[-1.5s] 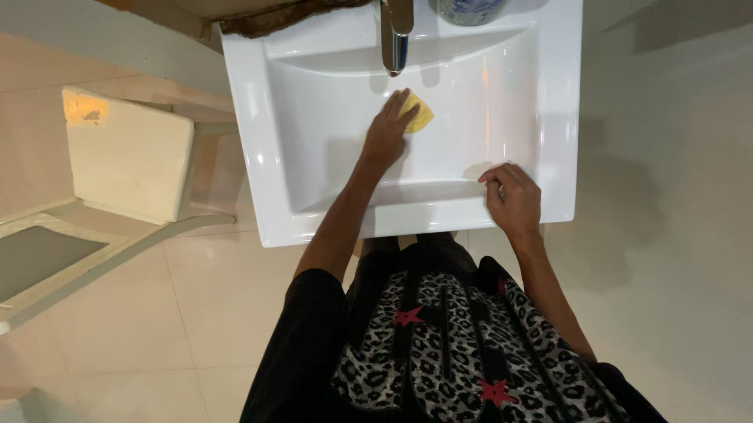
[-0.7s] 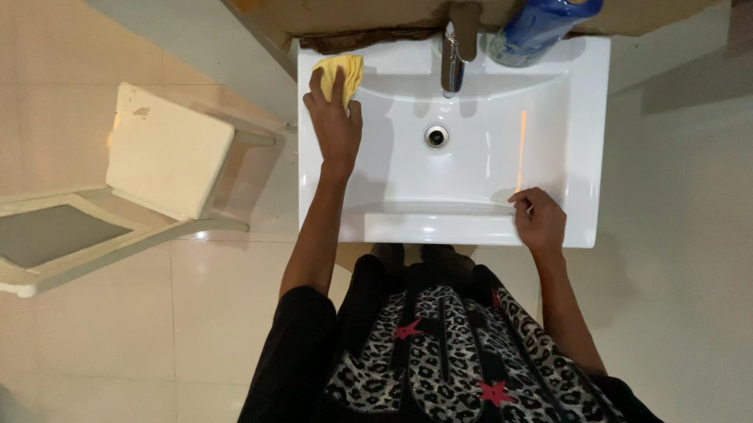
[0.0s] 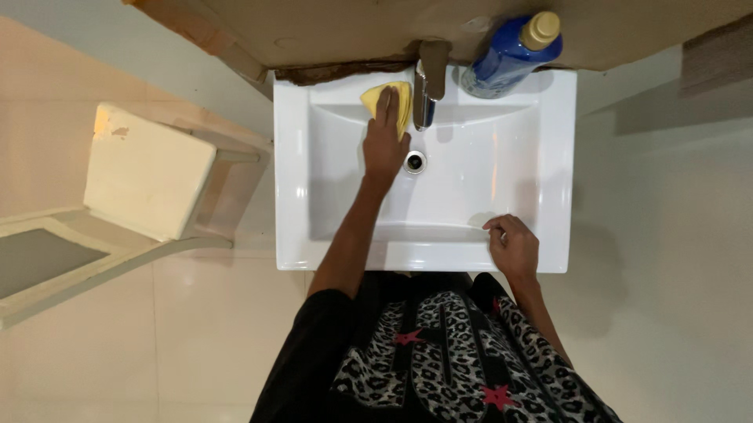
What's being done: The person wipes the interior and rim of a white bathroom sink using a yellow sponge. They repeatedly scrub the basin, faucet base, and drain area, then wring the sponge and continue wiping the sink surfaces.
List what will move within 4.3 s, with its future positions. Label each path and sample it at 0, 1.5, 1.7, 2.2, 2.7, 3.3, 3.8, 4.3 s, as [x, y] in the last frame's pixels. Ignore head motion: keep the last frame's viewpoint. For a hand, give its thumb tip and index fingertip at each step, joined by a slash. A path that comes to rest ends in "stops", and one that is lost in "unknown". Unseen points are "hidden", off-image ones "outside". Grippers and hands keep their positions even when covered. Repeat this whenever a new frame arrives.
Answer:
yellow cleaning cloth: [388, 106] [340, 100] [379, 101] [341, 105] [430, 111] [356, 108] [405, 103] [415, 104]
left hand: [403, 139]/[393, 89] [364, 128]/[339, 82] [401, 132]/[381, 83] [348, 134]/[341, 91] [429, 143]/[433, 115] [377, 139]/[357, 95] [427, 136]/[415, 93] [443, 132]/[419, 93]

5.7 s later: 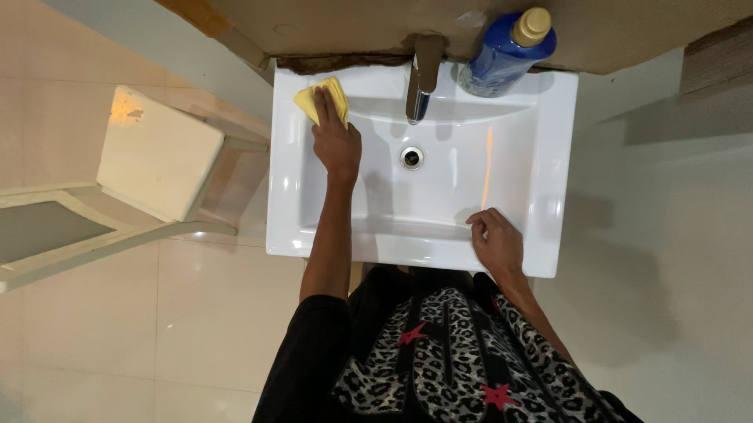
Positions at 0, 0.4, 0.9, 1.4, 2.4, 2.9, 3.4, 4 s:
yellow cleaning cloth: [322, 102] [374, 105] [372, 85] [374, 104] [366, 88] [365, 114] [371, 90] [305, 101]
left hand: [347, 127]/[322, 88] [387, 139]/[381, 94] [389, 116]/[384, 73] [388, 134]/[384, 92] [378, 116]/[377, 74] [373, 143]/[378, 101] [378, 118]/[381, 78] [323, 125]/[308, 87]

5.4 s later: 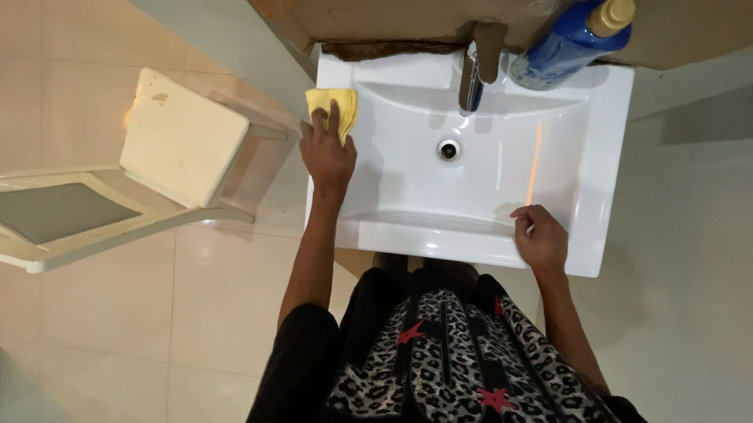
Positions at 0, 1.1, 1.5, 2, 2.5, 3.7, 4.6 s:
yellow cleaning cloth: [332, 112] [334, 80] [329, 116] [331, 148] [334, 114] [343, 180] [475, 225]
left hand: [344, 142]/[330, 103] [332, 108]/[334, 75] [327, 144]/[329, 114] [337, 173]/[330, 142] [342, 141]/[335, 103] [348, 203]/[348, 174] [488, 244]/[482, 218]

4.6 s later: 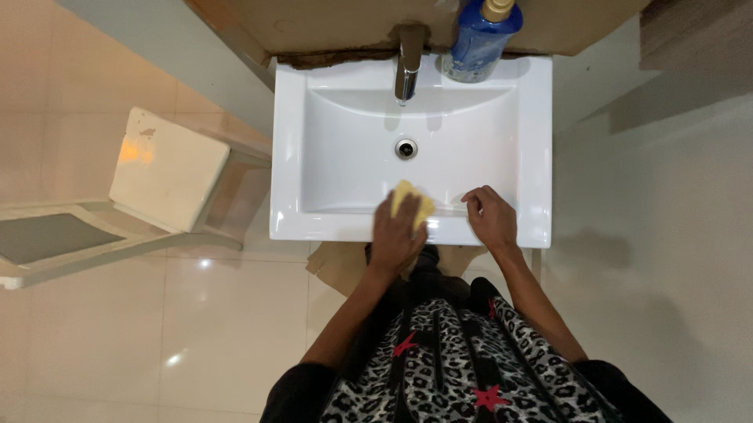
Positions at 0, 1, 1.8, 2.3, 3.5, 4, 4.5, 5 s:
yellow cleaning cloth: [411, 204] [348, 212] [439, 206] [537, 215] [426, 219] [354, 217] [420, 219] [471, 223]
left hand: [424, 223]/[416, 198] [364, 224]/[358, 197] [449, 212]/[443, 192] [538, 230]/[552, 196] [434, 216]/[427, 205] [363, 209]/[348, 202] [430, 211]/[422, 210] [473, 221]/[471, 212]
right hand: [472, 199]/[466, 202] [478, 200]/[472, 202] [528, 226]/[546, 215] [545, 234]/[531, 222] [517, 208]/[517, 197] [512, 212]/[506, 203] stops

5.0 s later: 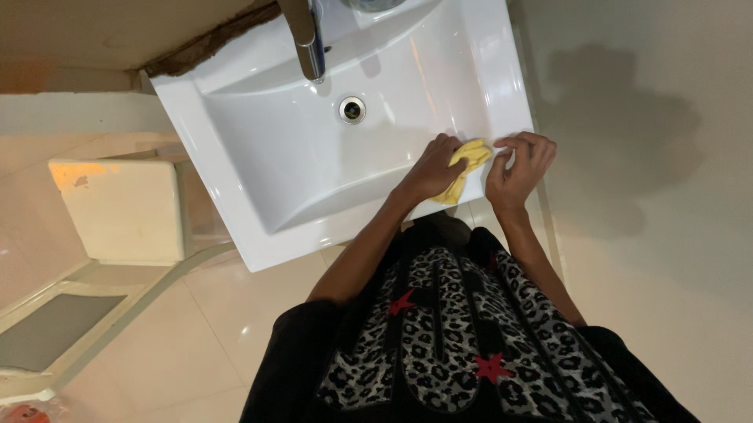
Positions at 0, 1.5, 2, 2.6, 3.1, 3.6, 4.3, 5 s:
yellow cleaning cloth: [462, 166] [436, 34] [402, 80] [428, 30] [496, 53] outside [511, 46] [526, 68]
left hand: [463, 164]/[459, 152] [448, 48]/[429, 23] [407, 84]/[385, 75] [427, 34]/[421, 29] [522, 89]/[498, 47] [524, 27]/outside [518, 92]/[525, 53] [531, 98]/[529, 89]

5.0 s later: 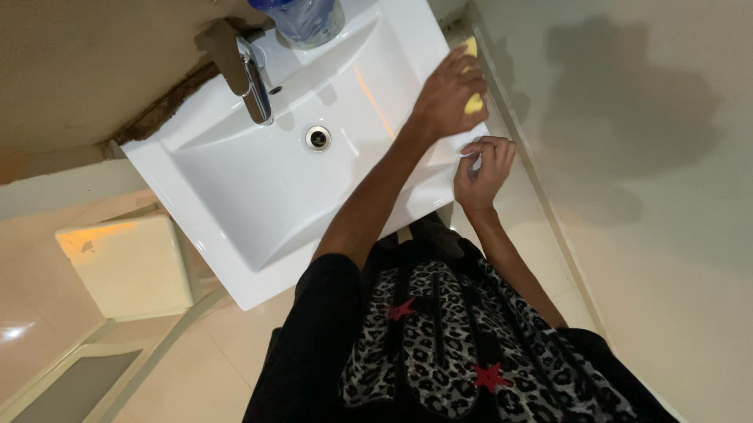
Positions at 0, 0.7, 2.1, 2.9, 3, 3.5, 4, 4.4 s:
yellow cleaning cloth: [471, 80] [460, 115] [401, 170] [393, 172] [399, 165] [435, 176] [442, 177] [393, 204]
left hand: [481, 108]/[478, 99] [474, 152]/[471, 99] [398, 174]/[396, 171] [412, 167]/[392, 160] [413, 168]/[405, 157] [445, 142]/[442, 163] [453, 169]/[435, 159] [402, 201]/[392, 186]
right hand: [473, 155]/[467, 153] [484, 151]/[482, 144] [466, 150]/[456, 155] [464, 149]/[454, 155] [465, 147]/[455, 153] [467, 143]/[459, 151] [471, 140]/[462, 147] [476, 140]/[466, 152]

